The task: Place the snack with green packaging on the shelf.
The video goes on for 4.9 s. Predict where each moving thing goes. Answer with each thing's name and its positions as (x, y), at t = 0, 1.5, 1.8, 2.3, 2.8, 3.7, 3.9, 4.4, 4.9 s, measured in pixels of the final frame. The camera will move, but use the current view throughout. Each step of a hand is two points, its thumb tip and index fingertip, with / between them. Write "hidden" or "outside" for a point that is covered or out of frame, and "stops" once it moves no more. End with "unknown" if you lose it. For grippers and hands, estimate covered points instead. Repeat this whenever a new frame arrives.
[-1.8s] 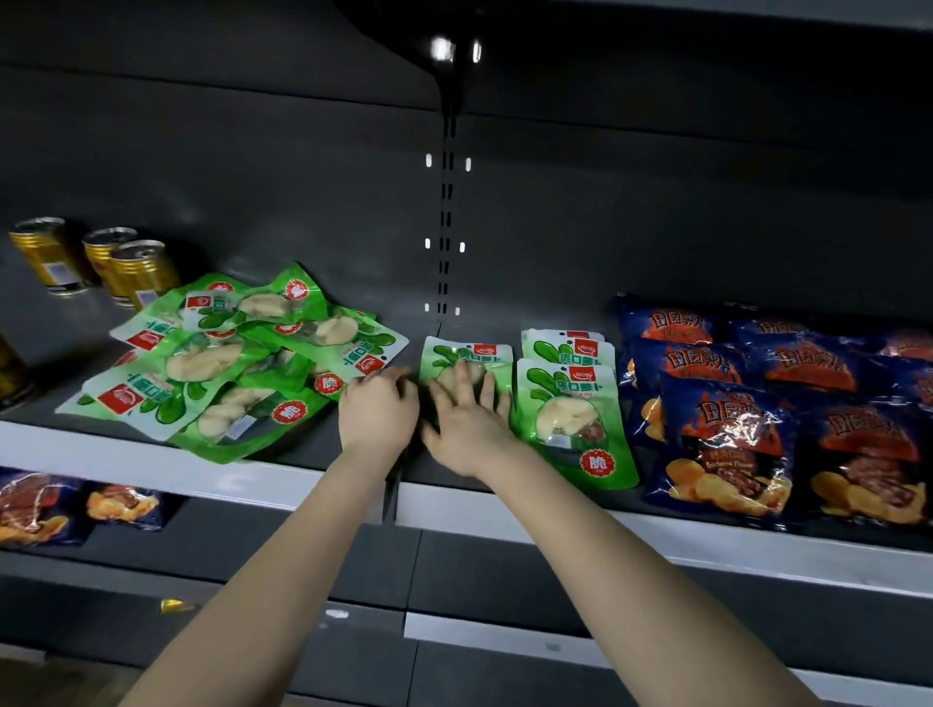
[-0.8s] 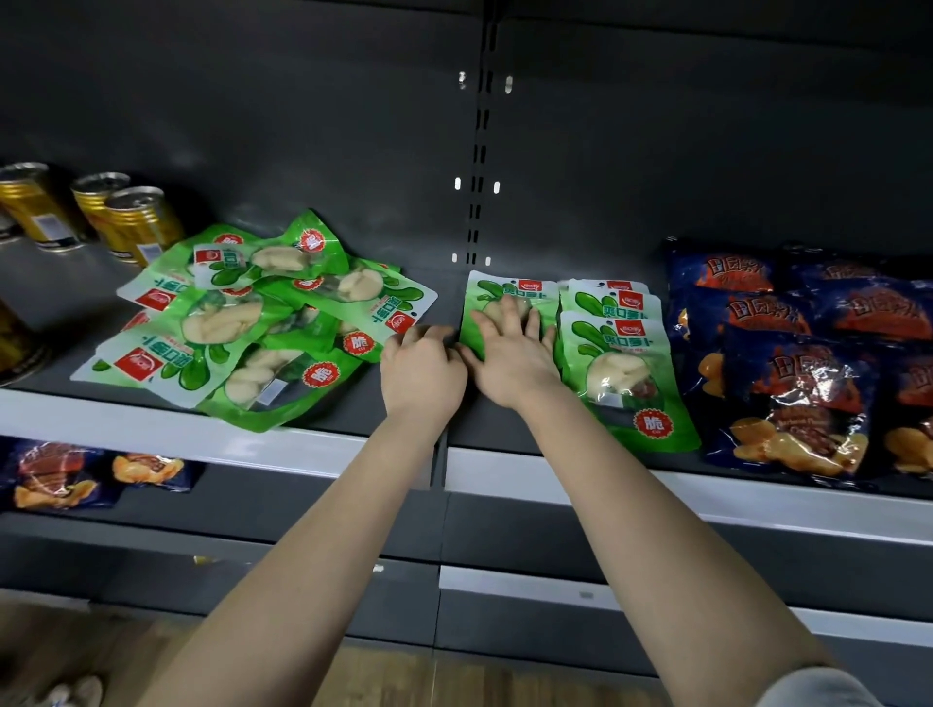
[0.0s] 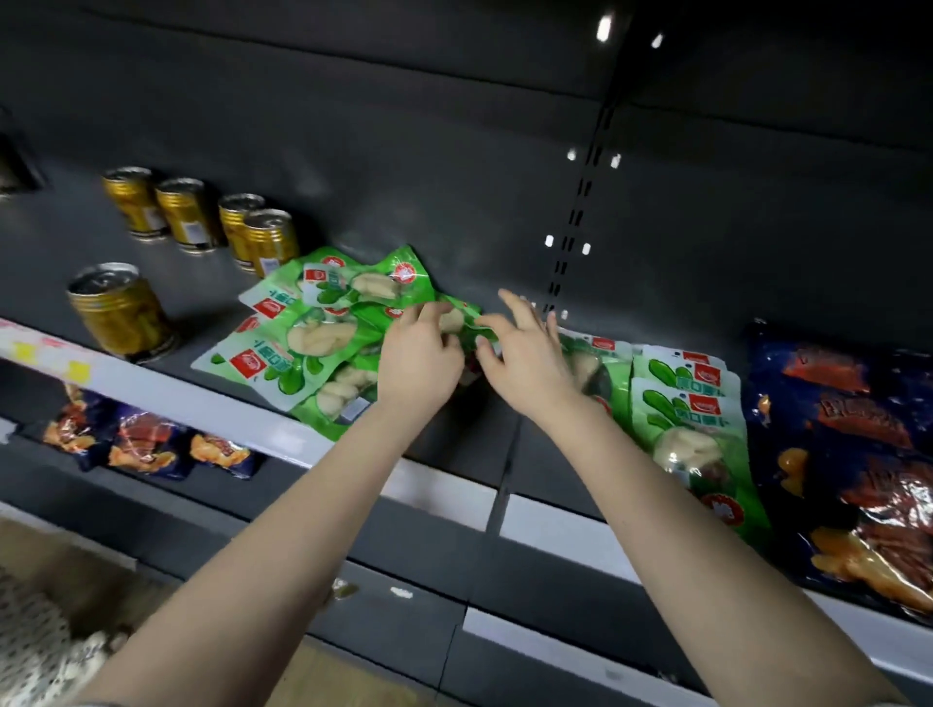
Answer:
green snack pouch: (367, 284) (359, 283) (356, 303) (300, 292) (333, 312) (528, 384) (563, 410) (559, 415) (566, 396)
left hand: (443, 337)/(444, 306) (293, 322)/(291, 300) (290, 323)/(288, 304) (290, 264)/(346, 282) (276, 254)/(359, 276) (494, 356)/(499, 315) (519, 362)/(548, 321) (520, 372)/(537, 338) (514, 377)/(529, 350)
right hand: (480, 337)/(477, 316) (339, 303)/(343, 285) (336, 318)/(343, 301) (320, 310)/(301, 262) (417, 344)/(372, 316) (584, 352)/(592, 338) (605, 399)/(645, 343) (523, 425)/(556, 379) (533, 403)/(566, 361)

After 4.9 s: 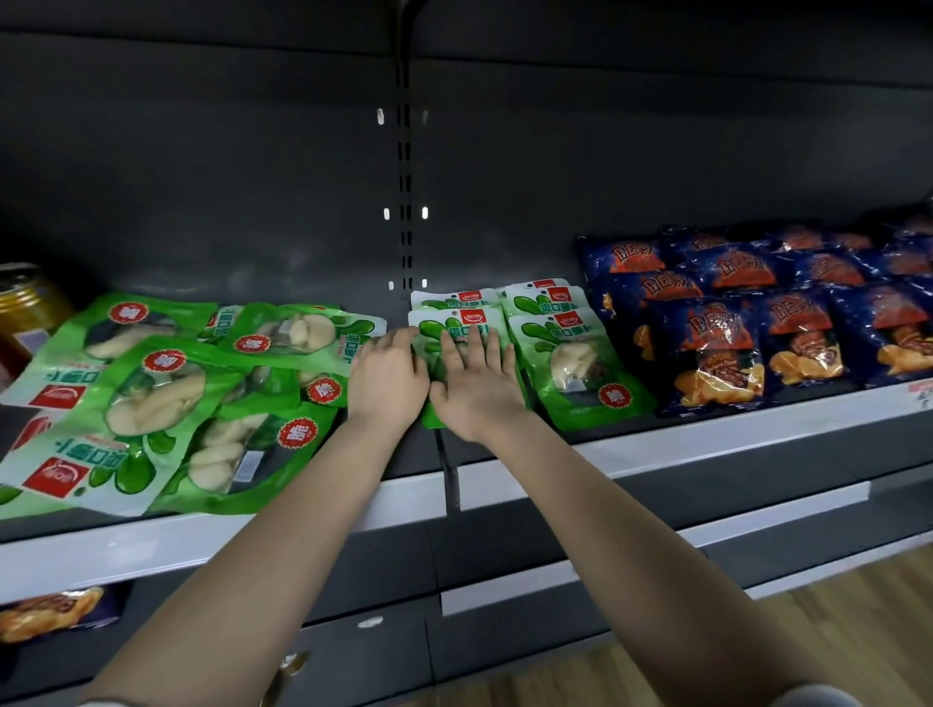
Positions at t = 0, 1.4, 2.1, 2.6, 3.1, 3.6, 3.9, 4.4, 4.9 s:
green snack pouch: (466, 357) (469, 354) (446, 364) stops
green snack pouch: (128, 423) (128, 423) (128, 423) (130, 424) (92, 425) (97, 372) (91, 300) (308, 292) (480, 383)
left hand: (408, 359)/(410, 328) (423, 362)/(432, 351) (119, 397)/(121, 351) (86, 433)/(57, 398) (22, 436)/(0, 384) (16, 342)/outside (70, 309)/outside (269, 293)/(259, 258) (427, 362)/(421, 361)
right hand: (437, 376)/(449, 326) (435, 359)/(450, 322) (192, 370)/(186, 322) (117, 443)/(137, 360) (127, 391)/(128, 336) (91, 297)/(93, 286) (177, 251)/(180, 235) (264, 293)/(296, 204) (467, 364)/(493, 300)

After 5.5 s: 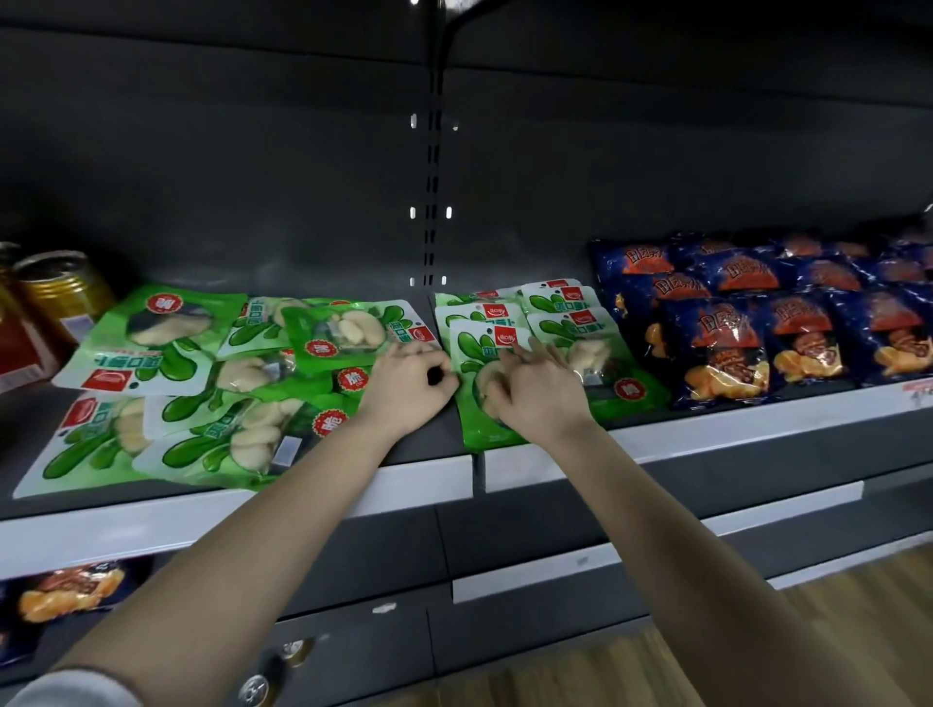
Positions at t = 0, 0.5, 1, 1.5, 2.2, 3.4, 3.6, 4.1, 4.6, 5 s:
green snack pouch: (357, 331) (357, 331) (357, 331) (357, 331) (319, 343) (360, 364) (369, 345) (364, 330) (361, 331) (317, 340)
green snack pouch: (233, 380) (233, 380) (233, 380) (233, 380) (233, 380) (233, 380) (233, 380) (233, 380) (233, 380) (263, 377)
left hand: (450, 373)/(448, 372) (450, 368)/(445, 364) (443, 378)/(436, 331) (425, 370)/(430, 332) (276, 371)/(255, 335) (339, 360)/(356, 349) (344, 362)/(345, 365) (360, 378)/(364, 342) (352, 375)/(368, 336) (242, 362)/(280, 340)
right hand: (491, 370)/(505, 355) (481, 368)/(502, 330) (468, 381)/(446, 347) (466, 379)/(453, 352) (372, 369)/(357, 308) (449, 367)/(387, 343) (410, 403)/(374, 343) (370, 394)/(364, 331) (365, 385)/(367, 336) (328, 375)/(306, 334)

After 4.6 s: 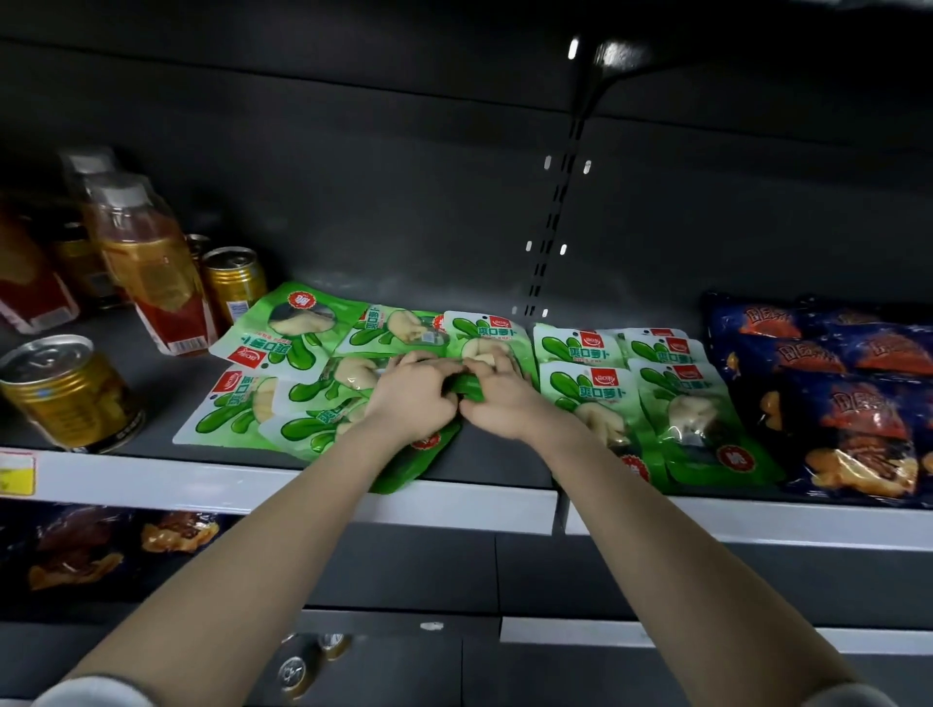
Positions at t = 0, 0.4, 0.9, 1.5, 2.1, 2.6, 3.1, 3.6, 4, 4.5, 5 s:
green snack pouch: (488, 353) (482, 318) stops
green snack pouch: (344, 378) (369, 378) (347, 381) (337, 411) (409, 379) (473, 414) (493, 384) (489, 376) (487, 374) (476, 382) (453, 393)
left hand: (449, 390)/(469, 355) (360, 361)/(393, 347) (274, 392)/(309, 373) (284, 403)/(339, 373) (329, 345)/(308, 282) (450, 406)/(436, 336) (462, 372)/(455, 323) (444, 377)/(446, 353) (427, 380)/(443, 351) (384, 361)/(408, 317) (243, 390)/(246, 345)
right hand: (459, 401)/(466, 355) (432, 386)/(418, 345) (398, 393)/(394, 377) (328, 452)/(341, 439) (421, 343)/(453, 278) (489, 375)/(498, 310) (458, 403)/(476, 354) (460, 388)/(475, 347) (461, 381)/(473, 345) (465, 382)/(471, 336) (297, 394)/(303, 329)

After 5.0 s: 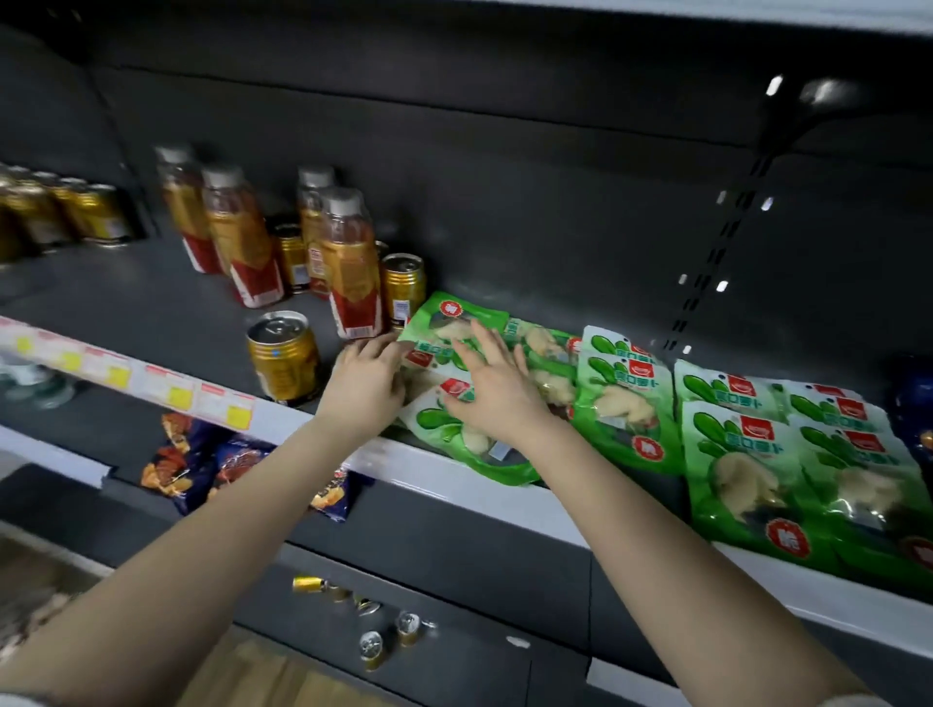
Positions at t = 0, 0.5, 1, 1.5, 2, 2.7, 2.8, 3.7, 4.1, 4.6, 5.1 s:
green snack pouch: (446, 329) (449, 342) (513, 338) (630, 320) (625, 403) (617, 442) (616, 443) (614, 432) (623, 433) stops
green snack pouch: (541, 344) (541, 344) (541, 344) (541, 344) (541, 344) (541, 344) (541, 344) (541, 344) (541, 344) (509, 341) (470, 330)
green snack pouch: hidden hidden hidden (459, 335) (459, 335) (459, 335) (459, 335) (459, 335) (459, 335) (459, 335) (417, 291)
left hand: (400, 378)/(407, 339) (382, 376)/(387, 321) (482, 332)/(470, 328) (601, 377)/(618, 343) (614, 389)/(599, 330) (593, 410)/(594, 376) (582, 396)/(579, 349) (543, 373)/(571, 354) (438, 372)/(457, 356) (426, 373)/(434, 341) (427, 369)/(424, 336)
right hand: (444, 389)/(455, 332) (499, 366)/(482, 355) (574, 336)/(579, 304) (595, 328)/(630, 310) (653, 389)/(710, 327) (578, 438)/(629, 406) (578, 437)/(629, 404) (595, 416)/(603, 373) (498, 377)/(513, 336) (470, 363)/(502, 326) (450, 369)/(460, 330)

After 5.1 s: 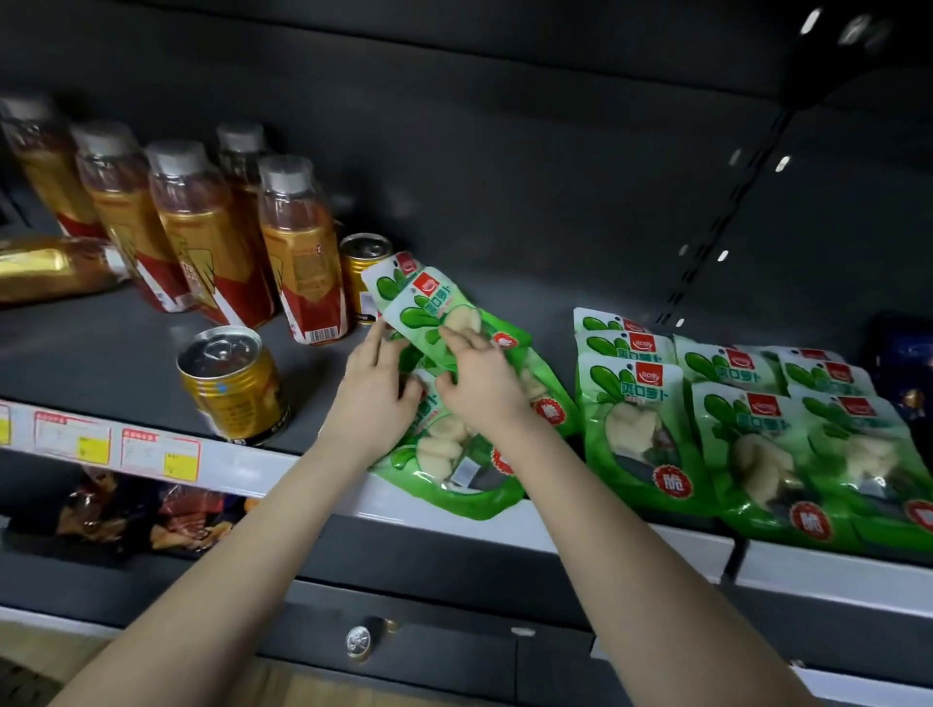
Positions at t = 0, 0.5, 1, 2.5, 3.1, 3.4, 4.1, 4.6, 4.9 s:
green snack pouch: (458, 322) (456, 328) (443, 332) (558, 328) (509, 397) (520, 375) (516, 344) (531, 342) (529, 334)
green snack pouch: (397, 284) (422, 303) stops
left hand: (415, 374)/(406, 334) (420, 375)/(376, 325) (421, 372)/(397, 324) (524, 348)/(525, 358) (444, 367)/(487, 367) (443, 361)/(499, 347) (447, 351)/(496, 328) (494, 362)/(505, 332) (482, 357)/(488, 346)
right hand: (441, 370)/(445, 322) (506, 360)/(522, 327) (444, 407)/(444, 365) (581, 365)/(588, 336) (571, 426)/(527, 377) (602, 421)/(529, 347) (561, 395)/(547, 340) (498, 376)/(527, 347) (503, 373)/(521, 353)

